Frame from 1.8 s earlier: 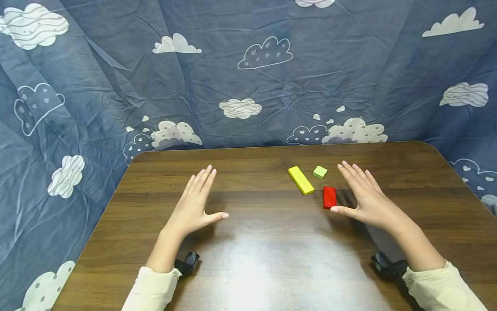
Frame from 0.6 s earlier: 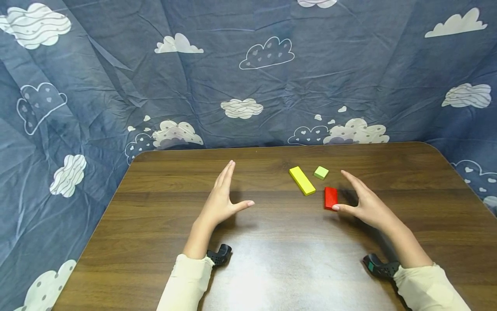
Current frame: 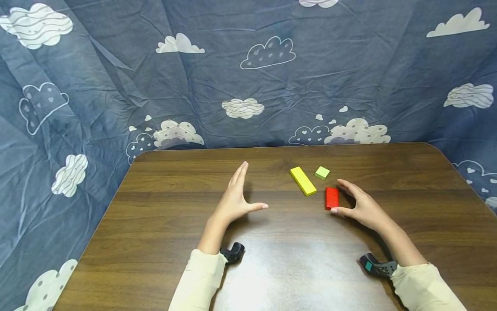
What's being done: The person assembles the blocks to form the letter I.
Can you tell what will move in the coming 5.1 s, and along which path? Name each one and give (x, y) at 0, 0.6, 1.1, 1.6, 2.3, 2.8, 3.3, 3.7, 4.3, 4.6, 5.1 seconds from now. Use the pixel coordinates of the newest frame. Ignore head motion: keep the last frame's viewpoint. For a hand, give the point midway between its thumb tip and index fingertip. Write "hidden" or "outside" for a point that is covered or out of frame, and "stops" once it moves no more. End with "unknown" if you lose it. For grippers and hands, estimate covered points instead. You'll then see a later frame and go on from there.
long yellow block: (304, 181) (304, 181) (304, 181) (304, 181) (304, 181) (304, 180) (304, 181) (304, 181) (300, 178) (296, 181) (285, 185)
left hand: (264, 183) (279, 183) (292, 184) (299, 186) (304, 182) (307, 180) (307, 181) (307, 180) (303, 178) (298, 180) (289, 185)

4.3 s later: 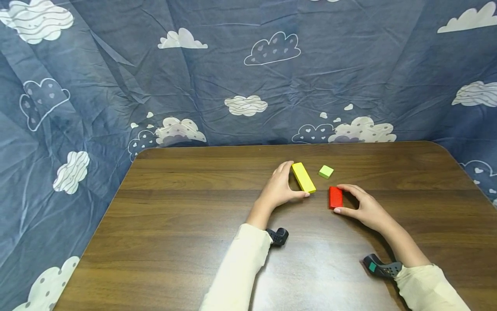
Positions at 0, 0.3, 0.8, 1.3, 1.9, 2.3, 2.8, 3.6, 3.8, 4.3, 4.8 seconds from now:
long yellow block: (304, 177) (300, 180) (288, 184) (284, 192) (284, 204) (285, 207) (285, 211) stops
left hand: (307, 177) (302, 179) (292, 184) (287, 191) (287, 202) (288, 206) (288, 211) (288, 210) unknown

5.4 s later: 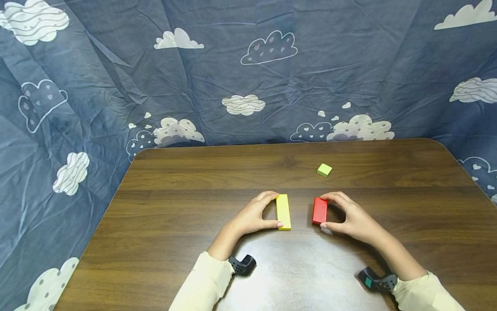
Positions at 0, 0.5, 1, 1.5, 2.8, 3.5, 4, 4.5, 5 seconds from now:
red rectangular block: (320, 211) (312, 219) (305, 228) (300, 236) (290, 248) (287, 246) stops
right hand: (327, 211) (319, 219) (311, 228) (305, 236) (296, 249) (294, 246) stops

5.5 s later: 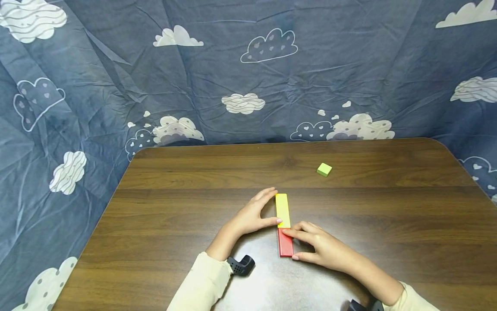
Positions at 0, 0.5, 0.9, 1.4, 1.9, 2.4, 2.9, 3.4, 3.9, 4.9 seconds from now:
left hand: (286, 205) (283, 212) (288, 223) (289, 227) unknown
right hand: (293, 242) (293, 242) (293, 242) (293, 242) (294, 242) (299, 229) (306, 209) (316, 178) (329, 166) (334, 169)

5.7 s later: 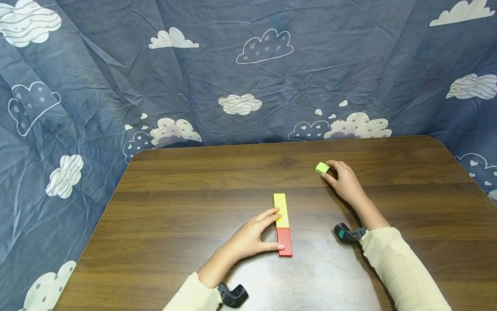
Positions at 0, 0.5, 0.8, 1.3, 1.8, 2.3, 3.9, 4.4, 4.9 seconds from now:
small light green square block: (322, 168) (323, 166) (320, 164) (315, 161) (306, 162) (297, 166) (281, 183) stops
right hand: (330, 168) (331, 166) (330, 165) (325, 162) (315, 163) (306, 166) (289, 181) stops

